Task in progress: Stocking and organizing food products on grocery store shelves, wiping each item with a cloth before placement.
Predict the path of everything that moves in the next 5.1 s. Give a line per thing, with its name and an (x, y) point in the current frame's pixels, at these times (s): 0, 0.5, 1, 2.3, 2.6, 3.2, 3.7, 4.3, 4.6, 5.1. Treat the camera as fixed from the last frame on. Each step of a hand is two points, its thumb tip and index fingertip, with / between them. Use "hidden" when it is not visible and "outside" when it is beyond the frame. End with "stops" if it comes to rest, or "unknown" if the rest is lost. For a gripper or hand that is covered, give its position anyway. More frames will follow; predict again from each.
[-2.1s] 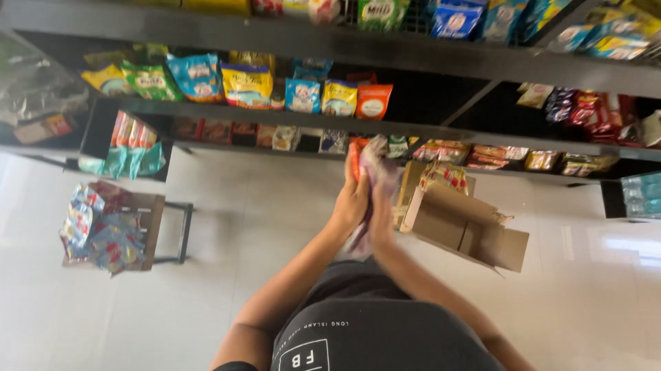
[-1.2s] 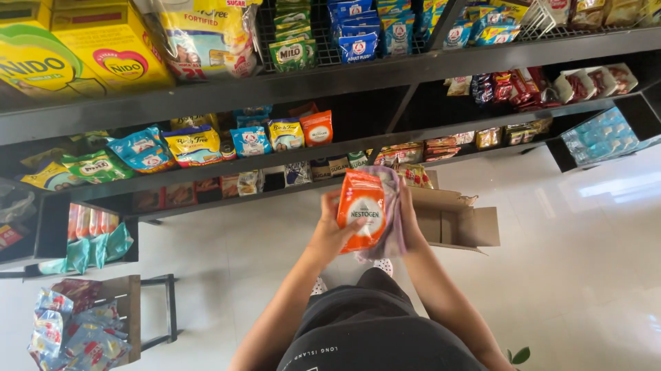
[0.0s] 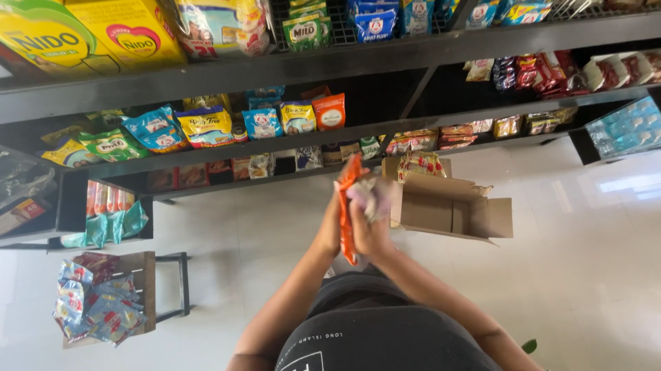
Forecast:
orange Nestogen pouch: (347, 209) (339, 215) (306, 229) (289, 216) (329, 227) (355, 200) (364, 216) (427, 177) (445, 181) (402, 181)
purple and white cloth: (371, 198) (363, 185) (309, 204) (210, 159) (274, 154) (381, 198) (401, 143) (494, 136) (510, 169) (486, 157)
left hand: (341, 181)/(353, 162) (338, 201)/(330, 172) (301, 201)/(323, 193) (294, 193)/(313, 180) (324, 198)/(323, 183) (344, 194)/(345, 198) (367, 188)/(364, 186) (435, 159)/(422, 161) (437, 161)/(433, 169) (393, 173)/(388, 178)
right hand: (353, 200)/(357, 186) (401, 159)/(394, 143) (357, 211)/(324, 151) (273, 206)/(274, 155) (305, 187)/(299, 157) (370, 175)/(376, 171) (371, 181)/(375, 165) (439, 180)/(443, 174) (444, 198)/(442, 190) (440, 193)/(439, 192)

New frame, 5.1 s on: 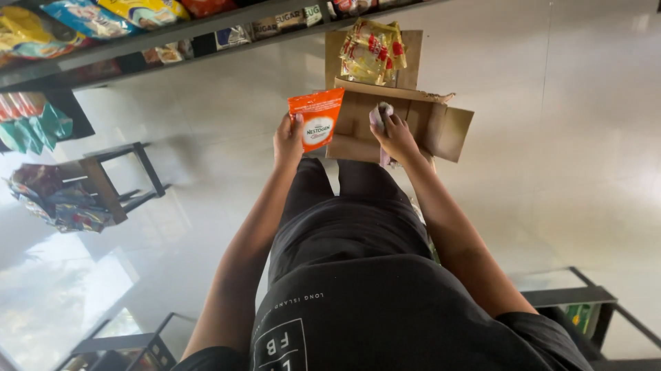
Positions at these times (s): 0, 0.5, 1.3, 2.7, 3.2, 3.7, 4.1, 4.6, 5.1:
orange Nestogen pouch: (317, 122) (310, 112) (204, 40) outside hidden hidden hidden hidden hidden
purple and white cloth: (383, 126) (384, 140) (386, 163) stops
orange Nestogen pouch: (207, 6) (207, 6) (207, 6) (207, 6) outside (213, 1) outside outside (206, 3)
orange Nestogen pouch: hidden hidden hidden hidden outside outside outside (196, 1) (174, 7)
left hand: (299, 115)/(302, 115) (290, 113)/(288, 105) (184, 51)/(172, 31) outside outside outside outside outside (197, 37)/(193, 28)
right hand: (373, 131)/(377, 125) (325, 123)/(325, 111) (218, 42)/(221, 33) outside outside outside (220, 24)/outside (230, 29)/(241, 9) (222, 23)/(240, 11)

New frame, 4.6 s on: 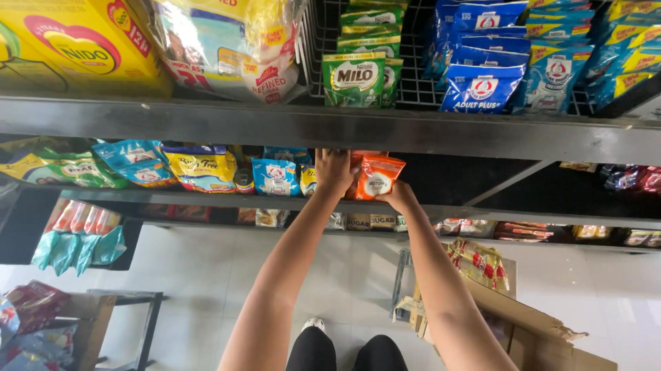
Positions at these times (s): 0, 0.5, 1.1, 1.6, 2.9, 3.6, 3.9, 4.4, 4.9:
orange Nestogen pouch: (359, 161) (363, 178) stops
orange Nestogen pouch: (376, 178) (371, 181) (362, 191) (367, 194) (381, 254) stops
left hand: (354, 169)/(347, 156) (364, 203)/(366, 197) (346, 205)/(342, 188) (344, 194)/(348, 183) outside/(417, 366) outside outside outside outside
right hand: (376, 201)/(387, 188) (370, 194)/(382, 188) (375, 199)/(386, 183) (379, 200)/(383, 197) outside outside outside (437, 368)/(430, 370) outside

